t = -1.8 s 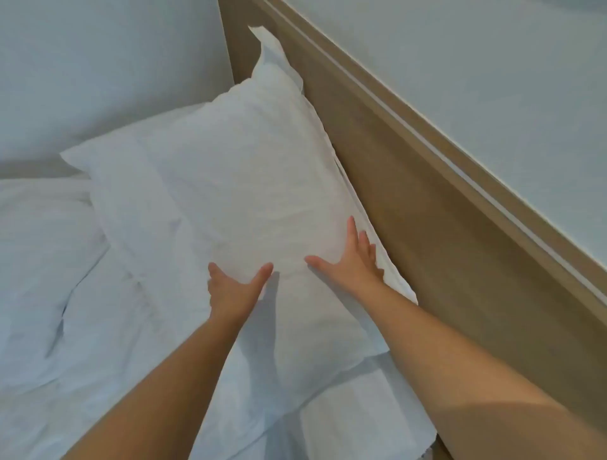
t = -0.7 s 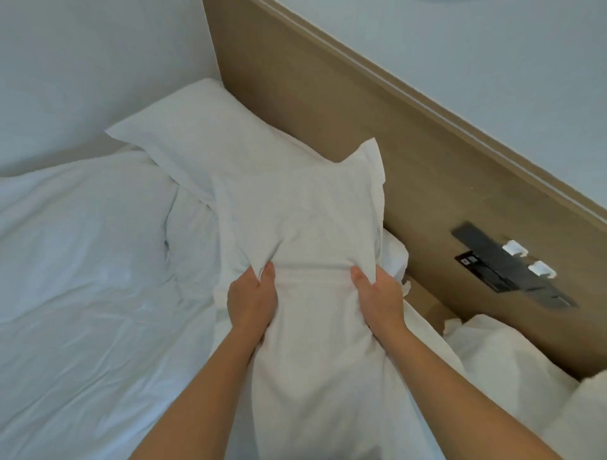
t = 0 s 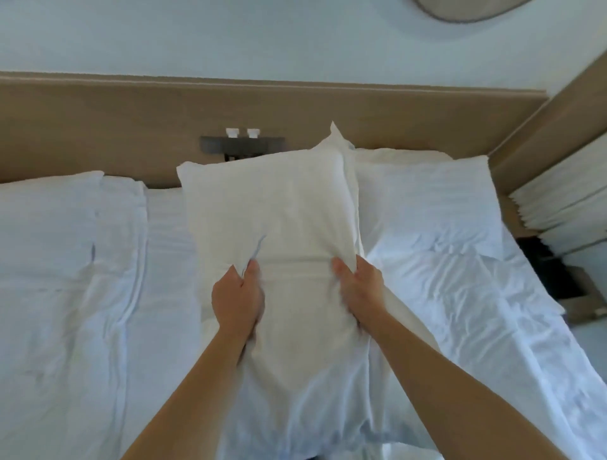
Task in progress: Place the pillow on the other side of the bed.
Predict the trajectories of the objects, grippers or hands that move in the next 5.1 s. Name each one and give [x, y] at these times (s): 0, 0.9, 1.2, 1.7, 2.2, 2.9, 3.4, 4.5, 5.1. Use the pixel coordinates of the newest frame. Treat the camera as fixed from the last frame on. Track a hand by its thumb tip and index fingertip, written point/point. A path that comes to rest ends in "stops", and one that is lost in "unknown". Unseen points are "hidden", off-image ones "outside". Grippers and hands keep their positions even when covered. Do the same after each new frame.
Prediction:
white pillow with loose pillowcase: [294, 299] [417, 317] stops
white pillow: [47, 232] [47, 232] [47, 232] [47, 232] [47, 232] outside [53, 232] [104, 264] [255, 334]
left hand: [248, 261]/[250, 285] [343, 301]/[326, 267] [223, 260]/[202, 235] [51, 257]/[11, 255] [69, 234]/[9, 240] [51, 251]/[53, 248] [114, 280]/[97, 288] [82, 313]/[95, 324] [178, 291]/[193, 305]
right hand: [334, 256]/[336, 268] [421, 335]/[443, 316] [300, 261]/[316, 239] [103, 206]/[108, 183] [82, 213]/[44, 198] [78, 216]/[81, 222] [137, 236]/[128, 232] [172, 234]/[183, 237] [330, 281]/[333, 287]

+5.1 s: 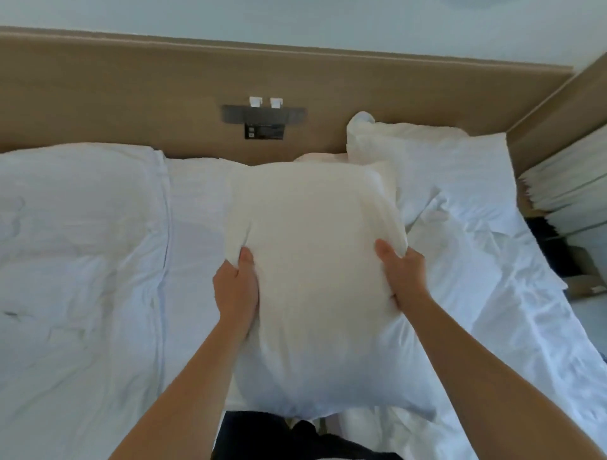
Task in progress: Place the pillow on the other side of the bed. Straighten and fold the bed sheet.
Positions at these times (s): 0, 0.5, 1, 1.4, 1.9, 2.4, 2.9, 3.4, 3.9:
white pillow: [322, 285] [510, 342] [446, 324] [446, 324] hidden hidden hidden hidden hidden
white duvet bed sheet: [76, 294] [76, 294] [76, 294] [76, 294] [76, 294] [76, 294] [102, 240] [123, 242] [127, 246]
left hand: [240, 248]/[250, 262] [457, 262]/[441, 268] [399, 269]/[376, 232] [245, 217]/[217, 199] [134, 197]/[99, 199] [167, 215]/[145, 217] [160, 229]/[159, 224] [191, 237]/[191, 229] [201, 240]/[191, 231]
right hand: [379, 242]/[380, 248] outside [465, 300]/[492, 281] [296, 218]/[312, 195] [170, 163]/[162, 143] [177, 182]/[154, 179] [164, 177]/[164, 182] [204, 177]/[189, 174] [222, 196]/[202, 190]

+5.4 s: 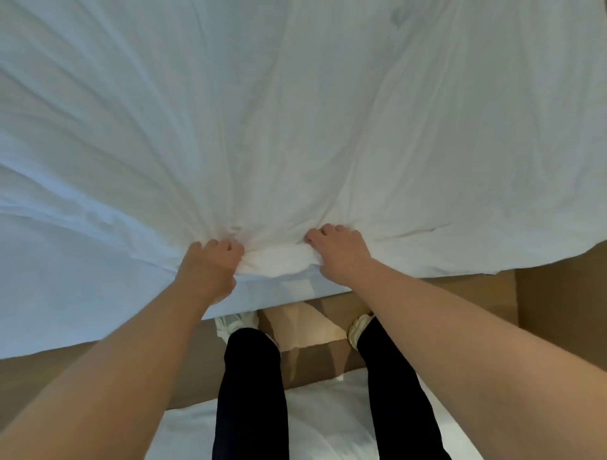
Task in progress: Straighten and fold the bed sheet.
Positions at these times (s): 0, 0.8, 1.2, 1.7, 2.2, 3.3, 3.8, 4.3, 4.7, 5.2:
white duvet bed sheet: [285, 133] [207, 112] [207, 112] [154, 111] [121, 142] outside outside outside outside outside
left hand: [224, 276]/[236, 252] [130, 286]/[171, 246] [30, 276]/[55, 228] [7, 218]/[41, 200] outside outside outside outside outside outside
right hand: [321, 261]/[309, 234] [251, 299]/[244, 255] [142, 306]/[126, 262] [137, 259]/[134, 229] [94, 282]/[82, 255] outside outside outside outside outside

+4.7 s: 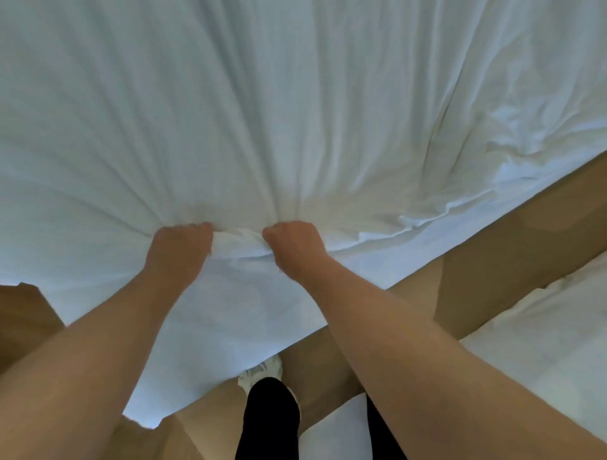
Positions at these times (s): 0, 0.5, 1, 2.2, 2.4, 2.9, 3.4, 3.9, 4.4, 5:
white duvet bed sheet: [341, 114] [339, 117] [339, 147] [245, 145] [231, 142] [246, 138] [287, 93] outside [295, 53] [370, 56]
left hand: [181, 265]/[190, 250] [146, 335]/[163, 304] [197, 355]/[205, 337] [94, 246]/[37, 262] [23, 276]/outside [153, 382]/[131, 349] [128, 313]/[143, 300] [115, 121]/[56, 21] [157, 170]/[156, 151] [235, 267]/[215, 221]
right hand: [284, 248]/[273, 242] [280, 304]/[262, 277] [290, 315]/[274, 304] [174, 286]/[170, 229] [169, 300]/[161, 248] [242, 369]/[233, 315] [298, 260]/[290, 253] [247, 109]/[226, 10] [293, 146]/[272, 136] [310, 250]/[288, 204]

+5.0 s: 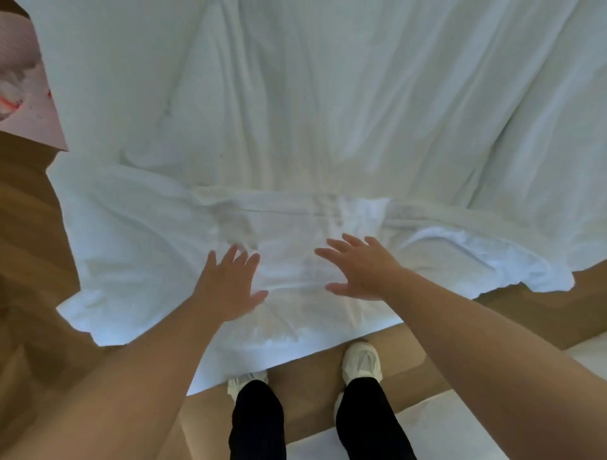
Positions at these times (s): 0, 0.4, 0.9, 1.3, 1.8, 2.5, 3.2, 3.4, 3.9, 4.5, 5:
white duvet bed sheet: [398, 152] [398, 152] [352, 6] [398, 7] outside [290, 10] [362, 48] [362, 48] [362, 48] [352, 136] [351, 144]
left hand: [265, 286]/[256, 245] [194, 140]/[181, 112] [227, 84]/[223, 87] [247, 58]/[238, 69] outside/[24, 2] [153, 9]/outside outside [173, 16]/outside [211, 91]/[189, 80] [236, 231]/[229, 206] [107, 77]/[102, 80]
right hand: [326, 285]/[315, 245] [278, 140]/[261, 110] [252, 34]/[234, 25] [294, 50]/[286, 32] [210, 14]/[187, 5] outside outside [180, 15]/outside [244, 81]/[237, 60] [295, 215]/[296, 207] [285, 58]/[296, 58]

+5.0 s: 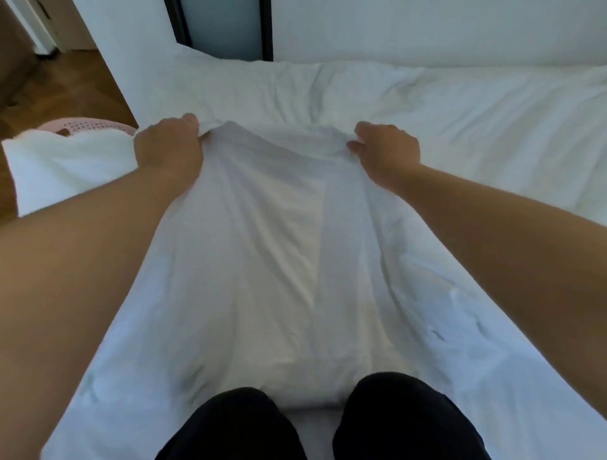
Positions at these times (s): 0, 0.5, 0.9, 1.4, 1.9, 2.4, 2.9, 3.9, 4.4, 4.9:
white duvet bed sheet: [408, 228] [372, 175] [395, 162] [385, 186] [479, 189] [544, 167] [563, 130] outside [595, 198] outside
left hand: [190, 126]/[184, 130] [235, 199]/[217, 181] [241, 173]/[248, 170] [311, 239]/[309, 213] [438, 218]/[436, 202] [498, 208]/[491, 207] [587, 258]/[569, 209] outside outside/[596, 235] outside/[598, 187]
right hand: [354, 136]/[362, 141] [309, 197]/[313, 180] [356, 185]/[360, 186] [421, 225]/[433, 220] [521, 258]/[520, 236] outside outside outside outside outside

